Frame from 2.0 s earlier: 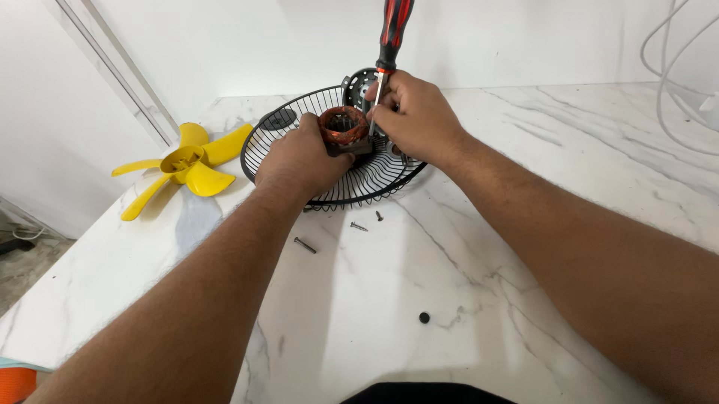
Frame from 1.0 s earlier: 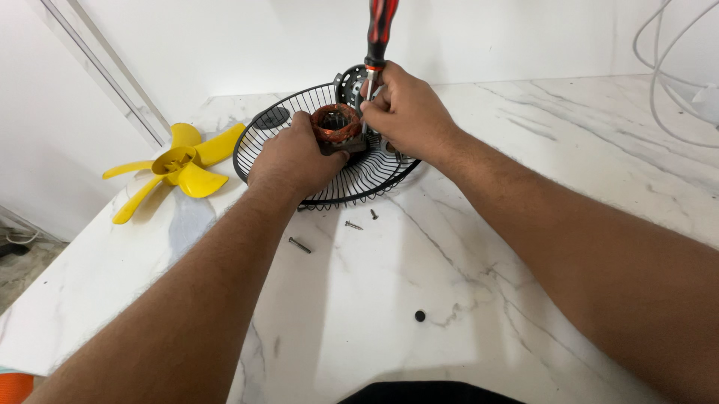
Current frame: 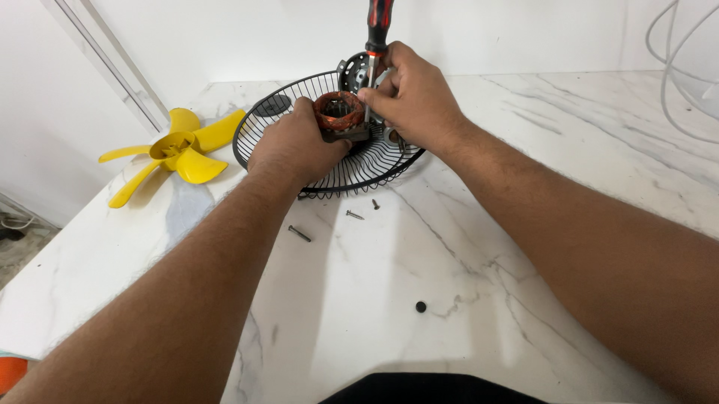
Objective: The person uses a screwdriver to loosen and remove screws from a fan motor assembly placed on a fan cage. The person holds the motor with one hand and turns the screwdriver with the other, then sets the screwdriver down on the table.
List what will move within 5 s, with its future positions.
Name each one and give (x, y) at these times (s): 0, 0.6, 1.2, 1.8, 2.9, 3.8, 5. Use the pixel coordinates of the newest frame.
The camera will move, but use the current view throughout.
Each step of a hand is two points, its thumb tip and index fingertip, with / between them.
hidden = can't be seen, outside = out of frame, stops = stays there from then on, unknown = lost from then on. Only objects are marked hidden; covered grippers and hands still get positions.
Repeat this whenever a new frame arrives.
red and black screwdriver: (376, 45) (392, 45) (388, 43) (381, 42) (380, 45) (388, 46) (371, 45)
right hand: (366, 94)/(378, 72) (367, 92)/(381, 58) (370, 90)/(380, 57) (368, 94)/(384, 46) (365, 94)/(370, 58) (367, 99)/(375, 92) (358, 101)/(375, 97)

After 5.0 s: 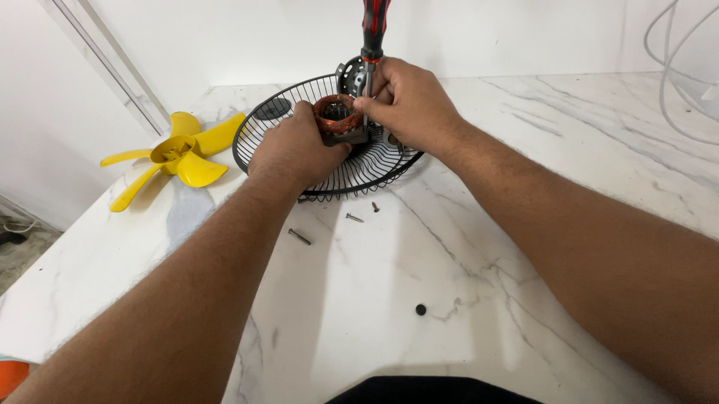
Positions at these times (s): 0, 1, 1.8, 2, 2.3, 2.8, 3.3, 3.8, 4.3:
red and black screwdriver: (372, 48) (392, 53) (382, 46) (386, 48) (388, 48) (384, 45) stops
right hand: (359, 103)/(376, 99) (376, 90)/(372, 84) (363, 90)/(376, 97) (361, 94)/(371, 96) (374, 96)/(369, 90) (375, 72)/(361, 89) (365, 94)/(369, 89) (378, 76)/(366, 83) (360, 85)/(370, 87)

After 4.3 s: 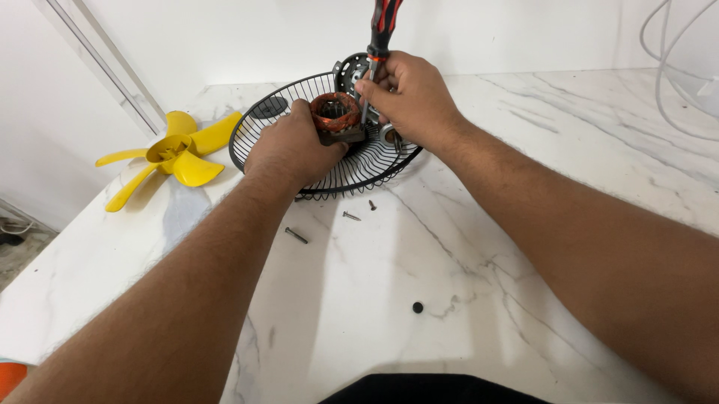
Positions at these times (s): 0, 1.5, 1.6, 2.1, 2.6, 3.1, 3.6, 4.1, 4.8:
right hand: (357, 85)/(367, 87) (368, 93)/(372, 83) (370, 94)/(369, 79) (370, 81)/(367, 62) (374, 85)/(372, 63) (369, 88)/(376, 47) (366, 93)/(371, 51) (369, 91)/(372, 56) (369, 89)/(375, 37)

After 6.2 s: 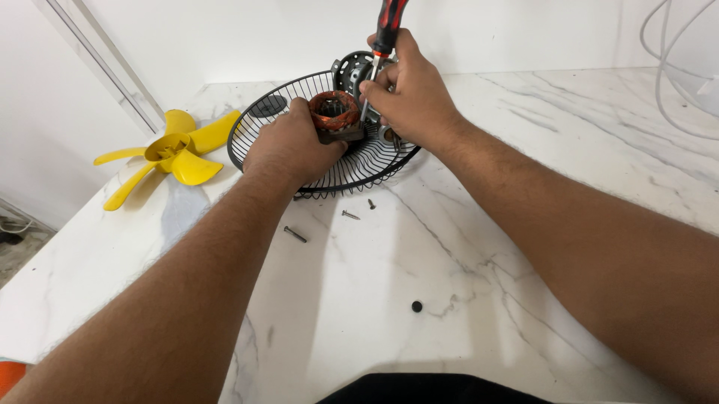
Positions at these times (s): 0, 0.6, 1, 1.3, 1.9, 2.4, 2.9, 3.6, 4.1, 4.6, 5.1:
red and black screwdriver: (384, 44) (378, 42) (379, 41) (388, 44) (395, 46) (405, 43) (411, 44) (395, 46) (393, 53) (384, 48) (386, 50)
right hand: (366, 86)/(376, 43) (365, 85)/(382, 31) (368, 81)/(383, 38) (376, 79)/(380, 39) (379, 79)/(381, 40) (384, 62)/(390, 38) (388, 56)/(396, 38) (375, 54)/(380, 36) (371, 60)/(377, 44) (371, 79)/(377, 33) (372, 89)/(380, 55)

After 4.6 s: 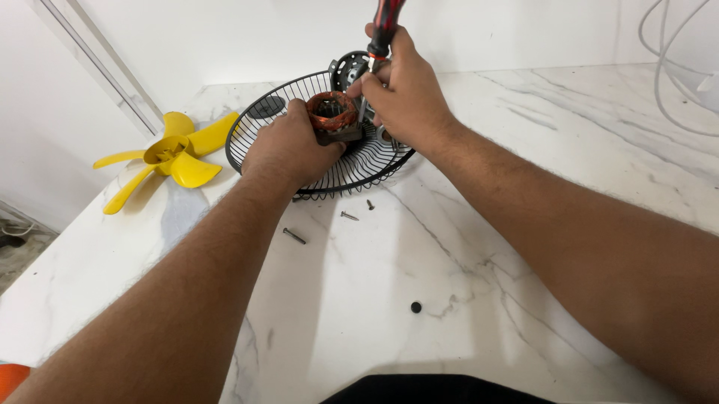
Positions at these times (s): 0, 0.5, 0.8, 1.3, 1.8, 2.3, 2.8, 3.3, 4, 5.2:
red and black screwdriver: (380, 44) (382, 46) (361, 45) (357, 44) (359, 43) (375, 50) (357, 41) (364, 43) stops
right hand: (367, 76)/(373, 29) (369, 86)/(376, 51) (355, 85)/(373, 53) (357, 92)/(369, 56) (352, 92)/(363, 69) (362, 93)/(362, 68) (351, 95)/(365, 66) (360, 81)/(356, 70) (361, 89)/(358, 69) (350, 87)/(360, 74)

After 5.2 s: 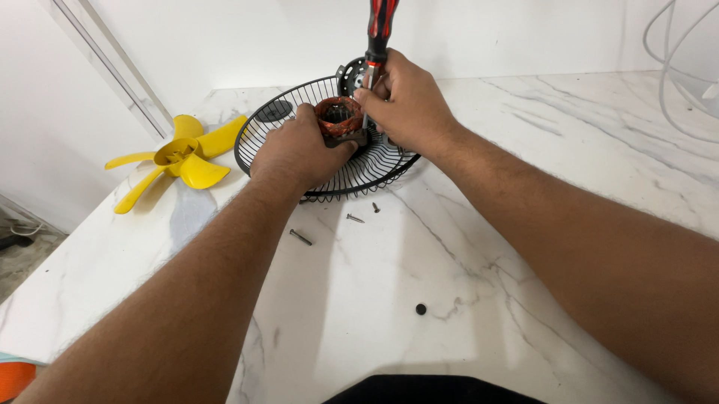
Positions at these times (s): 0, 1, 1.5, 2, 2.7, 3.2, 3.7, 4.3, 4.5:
red and black screwdriver: (376, 52) (371, 53) (391, 57) (380, 56) (388, 52) (395, 53) (399, 55) (397, 53) (387, 52)
right hand: (359, 93)/(369, 80) (364, 94)/(373, 74) (382, 93)/(379, 78) (365, 91)/(377, 73) (380, 90)/(383, 49) (379, 83)/(391, 45) (389, 92)/(395, 41) (385, 92)/(391, 45) (377, 92)/(388, 54)

